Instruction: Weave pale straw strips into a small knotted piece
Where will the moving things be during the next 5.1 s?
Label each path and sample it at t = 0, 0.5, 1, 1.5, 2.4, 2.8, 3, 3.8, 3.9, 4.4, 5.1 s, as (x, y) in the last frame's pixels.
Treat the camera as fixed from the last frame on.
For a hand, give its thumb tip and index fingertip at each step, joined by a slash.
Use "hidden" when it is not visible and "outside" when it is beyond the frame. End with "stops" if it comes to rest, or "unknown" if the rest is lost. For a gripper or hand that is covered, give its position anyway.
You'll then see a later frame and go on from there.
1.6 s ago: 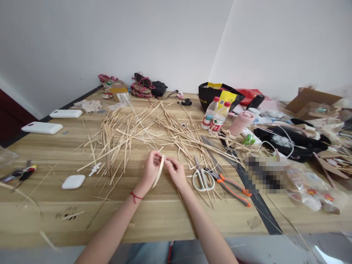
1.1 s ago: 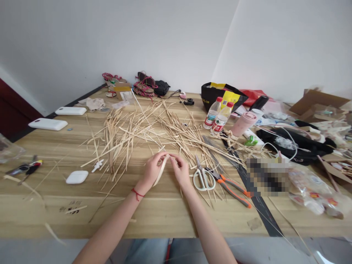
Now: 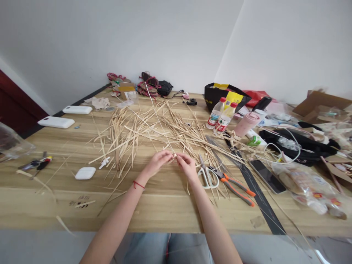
woven straw piece on a thin stem: (174, 155) (175, 156) (176, 156) (176, 156) (175, 159) (176, 159) (176, 158) (177, 158) (178, 158) (183, 154) (180, 154)
left hand: (172, 158)/(173, 159) (173, 157)/(173, 156) (174, 158)/(175, 158) (174, 156)/(172, 152) (175, 156)/(174, 158) (174, 157)/(174, 156) (173, 157)/(173, 155) (172, 160)/(174, 156) (170, 158)/(173, 156) (172, 155)/(171, 151) (174, 157)/(173, 156)
right hand: (178, 157)/(175, 155) (178, 158)/(176, 156) (177, 158)/(176, 156) (179, 158)/(177, 154) (179, 160)/(178, 158) (180, 159)/(178, 157) (179, 159)/(178, 158) (180, 158)/(179, 157) (181, 157)/(180, 157) (184, 155)/(183, 154) (181, 157)/(180, 156)

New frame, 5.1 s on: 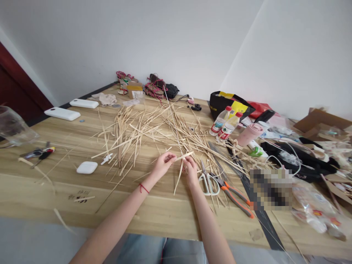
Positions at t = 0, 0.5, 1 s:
left hand: (177, 159)/(177, 159) (179, 161)/(178, 159) (184, 170)/(183, 167)

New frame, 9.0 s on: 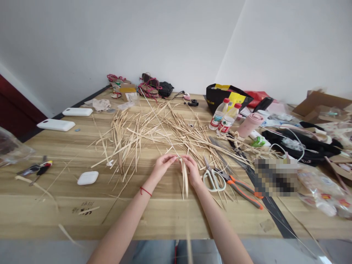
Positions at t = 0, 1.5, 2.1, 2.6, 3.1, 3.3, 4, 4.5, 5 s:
long pale straw strip: (188, 231) (199, 222) stops
right hand: (184, 160)/(181, 159) (184, 162)/(181, 159) (182, 163)/(180, 160) (181, 164)/(179, 161) (181, 161)/(179, 160) (180, 161)/(179, 160) (182, 162)/(180, 160) (181, 162)/(179, 160) (178, 163)/(177, 160)

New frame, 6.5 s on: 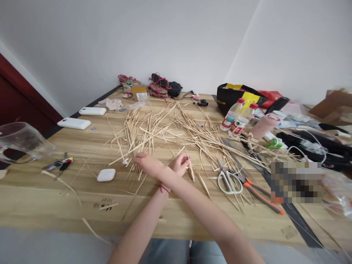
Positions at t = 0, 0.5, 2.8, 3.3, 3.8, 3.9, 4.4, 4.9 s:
small white thread bundle: (126, 161) (122, 155) hidden hidden hidden hidden hidden hidden

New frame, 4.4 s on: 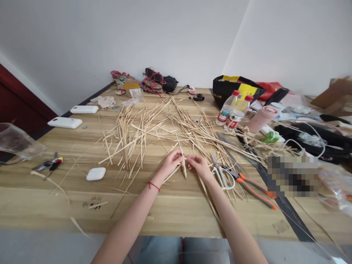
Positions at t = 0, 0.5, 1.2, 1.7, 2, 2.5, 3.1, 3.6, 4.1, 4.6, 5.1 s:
left hand: (184, 157)/(185, 156) (185, 157)/(185, 156) (189, 163)/(189, 157) (185, 158)/(192, 154) (189, 162)/(192, 155) (190, 163)/(192, 155) (187, 161)/(189, 154) (186, 159)/(187, 151) (184, 158)/(186, 153) (184, 156)/(183, 152) (183, 155)/(180, 151)

